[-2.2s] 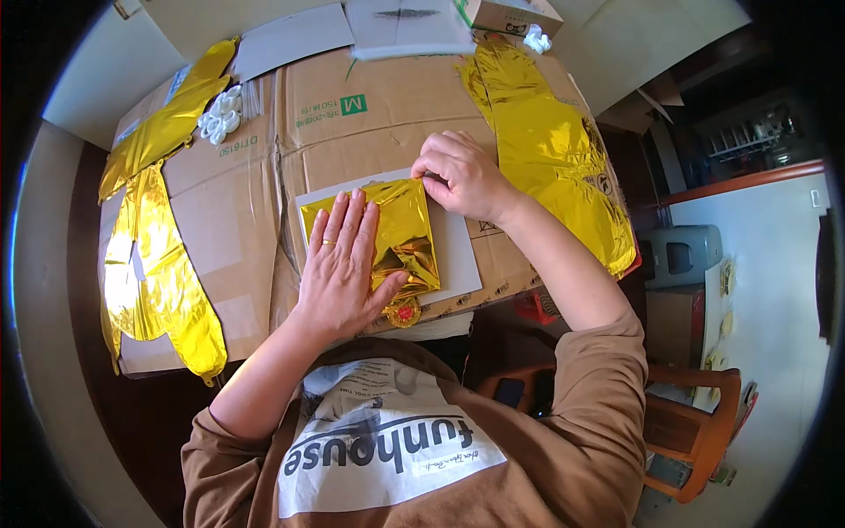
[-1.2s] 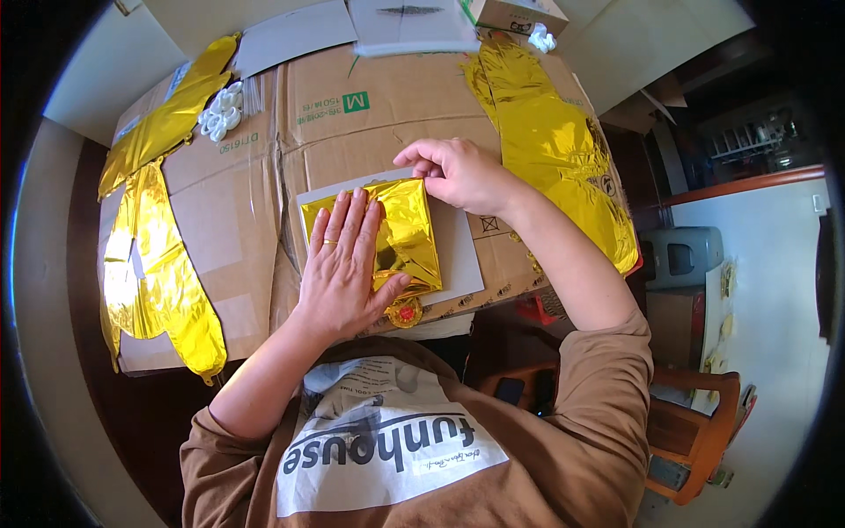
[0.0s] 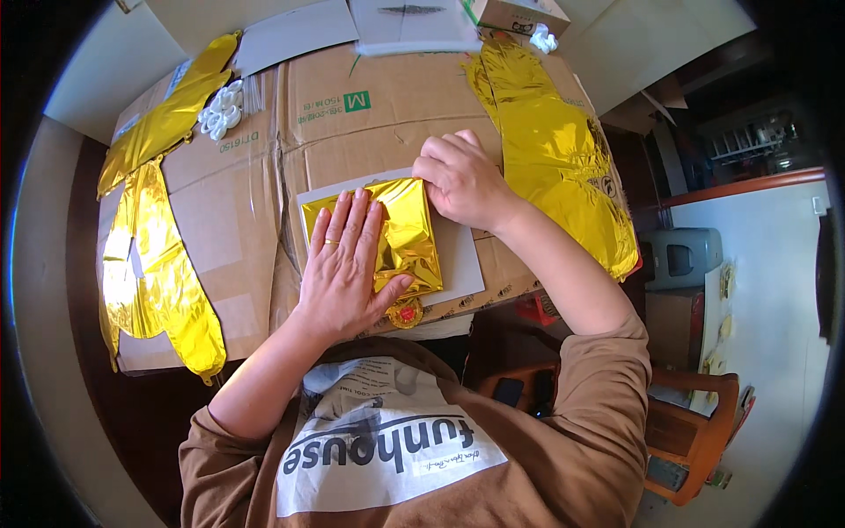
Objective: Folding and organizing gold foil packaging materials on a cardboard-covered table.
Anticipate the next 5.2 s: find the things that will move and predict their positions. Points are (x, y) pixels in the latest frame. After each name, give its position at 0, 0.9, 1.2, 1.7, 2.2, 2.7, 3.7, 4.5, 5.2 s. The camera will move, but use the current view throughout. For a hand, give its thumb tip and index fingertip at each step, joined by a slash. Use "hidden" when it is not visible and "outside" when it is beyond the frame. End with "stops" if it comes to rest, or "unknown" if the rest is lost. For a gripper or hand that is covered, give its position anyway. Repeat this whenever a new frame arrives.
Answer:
folded gold foil balloon: (387, 240) (386, 239) (386, 239) (387, 240) (386, 245) (373, 266) (387, 242) stops
right hand: (425, 180)/(422, 175) (436, 185)/(429, 178) (432, 191)/(437, 188) (435, 215)/(433, 164) (401, 293)/(415, 224) (395, 294)/(411, 230) (438, 179)/(427, 168) (428, 182)/(426, 174) (439, 180)/(423, 170)

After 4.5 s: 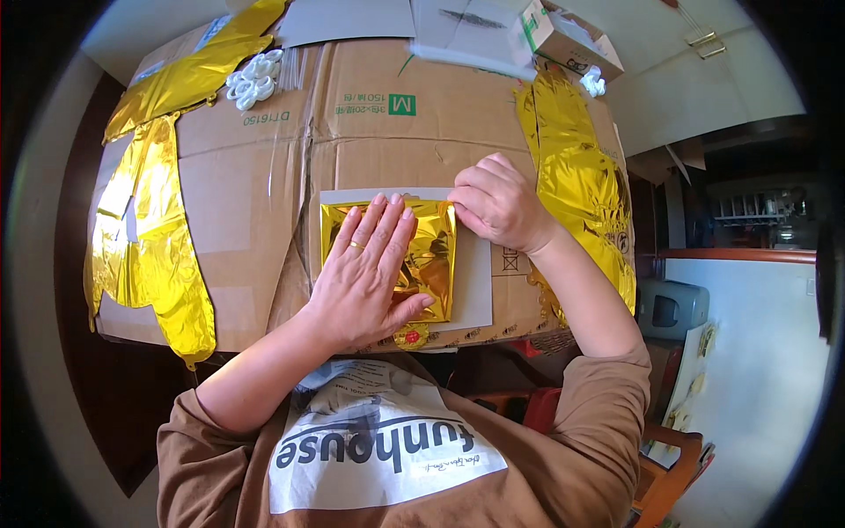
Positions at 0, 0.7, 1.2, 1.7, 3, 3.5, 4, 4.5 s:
left hand: (428, 295)/(407, 210) (428, 297)/(408, 213) (430, 297)/(408, 212) (422, 292)/(407, 205) (395, 275)/(412, 227) (396, 276)/(414, 228) (402, 275)/(417, 224) (403, 273)/(418, 224)
right hand: (458, 207)/(460, 200) (469, 207)/(456, 194) (430, 289)/(441, 213) (459, 282)/(481, 208) (475, 214)/(468, 207) (473, 209)/(472, 205) (469, 210)/(459, 214) (458, 216)/(455, 221)

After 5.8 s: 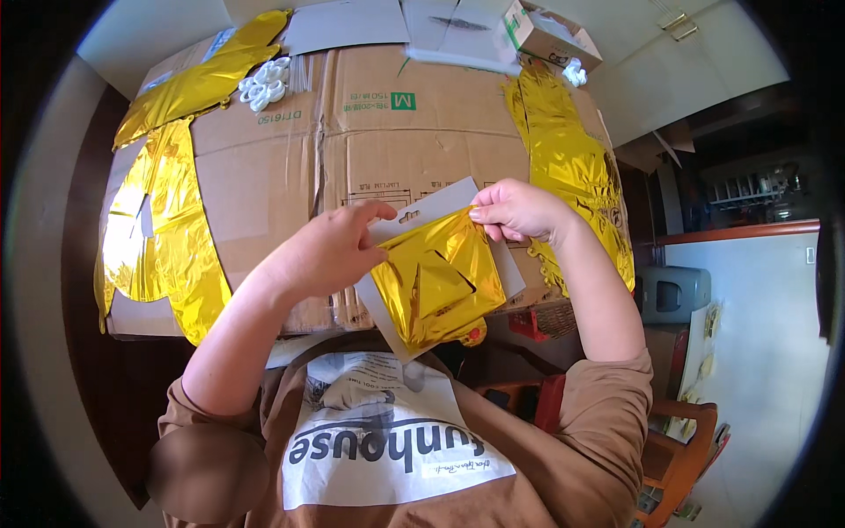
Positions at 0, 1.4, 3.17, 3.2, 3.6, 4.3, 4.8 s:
folded gold foil balloon: (437, 279) (413, 269) (420, 224) (420, 224) (405, 224) (411, 228) (399, 231)
white backing card: (436, 269) (409, 267) (420, 230) (420, 230) (411, 228) stops
left hand: (378, 254)/(386, 214) (407, 294)/(400, 227) (395, 228)/(404, 162) (398, 228)/(408, 161) (376, 242)/(368, 170) (386, 250)/(371, 174) (360, 245)/(347, 174)
right hand: (470, 213)/(468, 224) (424, 257)/(438, 191) unknown

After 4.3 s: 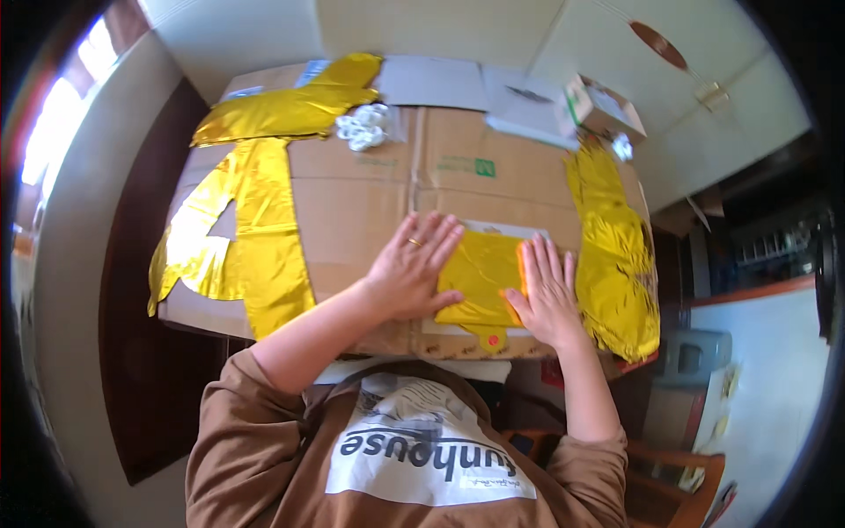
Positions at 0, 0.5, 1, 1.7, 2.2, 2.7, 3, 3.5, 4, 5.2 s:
folded gold foil balloon: (482, 279) (474, 280) (474, 280) (484, 278) (484, 278) (485, 276) (487, 269) (488, 269) (488, 263) (499, 249)
small white ribbon coil: hidden hidden (376, 108) (519, 285) (518, 281) (532, 280) (501, 326) (490, 285) (490, 285) hidden
left hand: (458, 295)/(453, 228) (443, 287)/(439, 226) (422, 299)/(430, 251) (432, 322)/(450, 304) (433, 306)/(461, 291) (444, 281)/(461, 270) (454, 249)/(461, 240) (460, 249)/(464, 239) (462, 245)/(462, 233) (472, 241)/(473, 230)
right hand: (507, 290)/(530, 244) (399, 134)/(398, 129) (378, 109)/(377, 106) (522, 289)/(527, 286) (521, 282)/(526, 280) (536, 282)/(539, 280) (505, 332)/(510, 324) (497, 337)/(499, 311) (502, 323)/(503, 312) (526, 264)/(532, 259)

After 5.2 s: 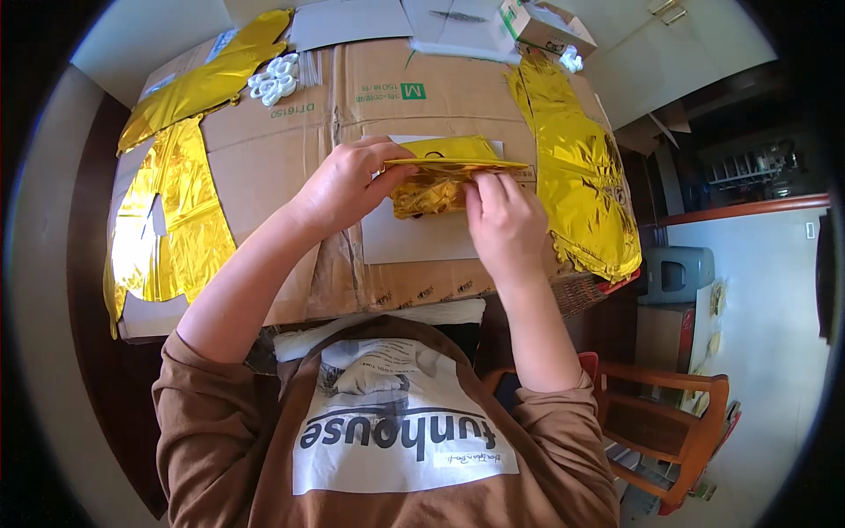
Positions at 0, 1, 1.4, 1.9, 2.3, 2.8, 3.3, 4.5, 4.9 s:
folded gold foil balloon: (441, 174) (453, 164) (449, 171) (444, 184) (443, 188) (434, 202) (440, 204) (443, 213) (442, 215)
left hand: (405, 169)/(407, 158) (402, 172)/(410, 159) (394, 207)/(416, 187) (404, 215)/(419, 200) (380, 236)/(403, 166) (402, 236)/(398, 149) (400, 241)/(397, 155) (425, 236)/(414, 158) (422, 242)/(409, 162)
right hand: (475, 185)/(480, 179) (427, 217)/(433, 176) (447, 239)/(446, 218) (485, 210)/(480, 186) (465, 258)/(477, 191) (454, 206)/(476, 153) (481, 204)/(503, 157) (490, 171)/(491, 179) (487, 172)/(494, 172)

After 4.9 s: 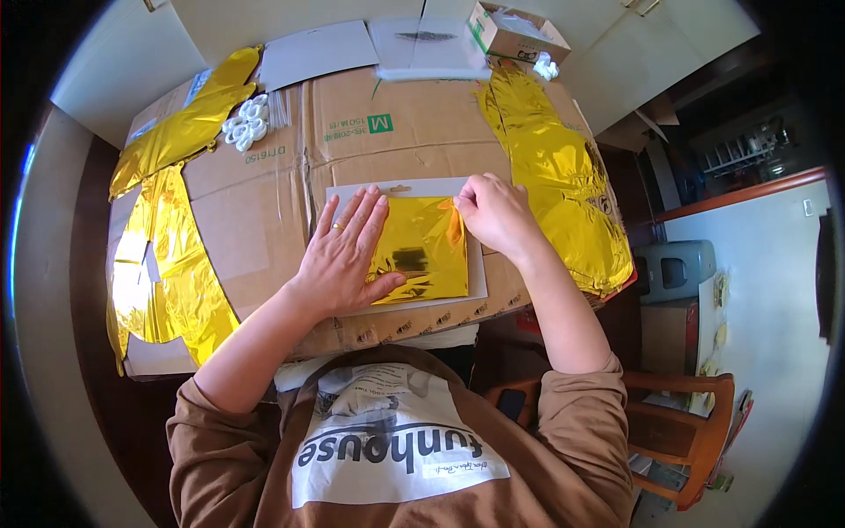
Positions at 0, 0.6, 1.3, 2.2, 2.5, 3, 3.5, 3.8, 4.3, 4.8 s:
folded gold foil balloon: (415, 249) (406, 249) (406, 248) (396, 247) (402, 248) (407, 245) (403, 246) (403, 246) (403, 246) (404, 274)
white backing card: (407, 246) (404, 245) (404, 245) (396, 245) (401, 243) (402, 242) (402, 242) (402, 242) (402, 242) (405, 272)
clear plastic bag: hidden hidden hidden hidden hidden (420, 52) (419, 49) (403, 47) (395, 108) (405, 134)
left hand: (400, 276)/(380, 198) (400, 277)/(377, 201) (401, 272)/(371, 198) (391, 277)/(366, 200) (390, 280)/(365, 206) (383, 284)/(356, 202) (349, 217)/(345, 157) (333, 132)/(331, 88) (349, 123)/(360, 104) (350, 143)/(348, 134)
right hand: (462, 199)/(469, 197) (421, 248)/(448, 194) (436, 240)/(458, 179) (418, 252)/(439, 191) (418, 262)/(441, 196) (434, 54)/(457, 56) (437, 60)/(444, 61) (417, 43)/(422, 45) (410, 113)/(423, 104) (441, 270)/(474, 215)

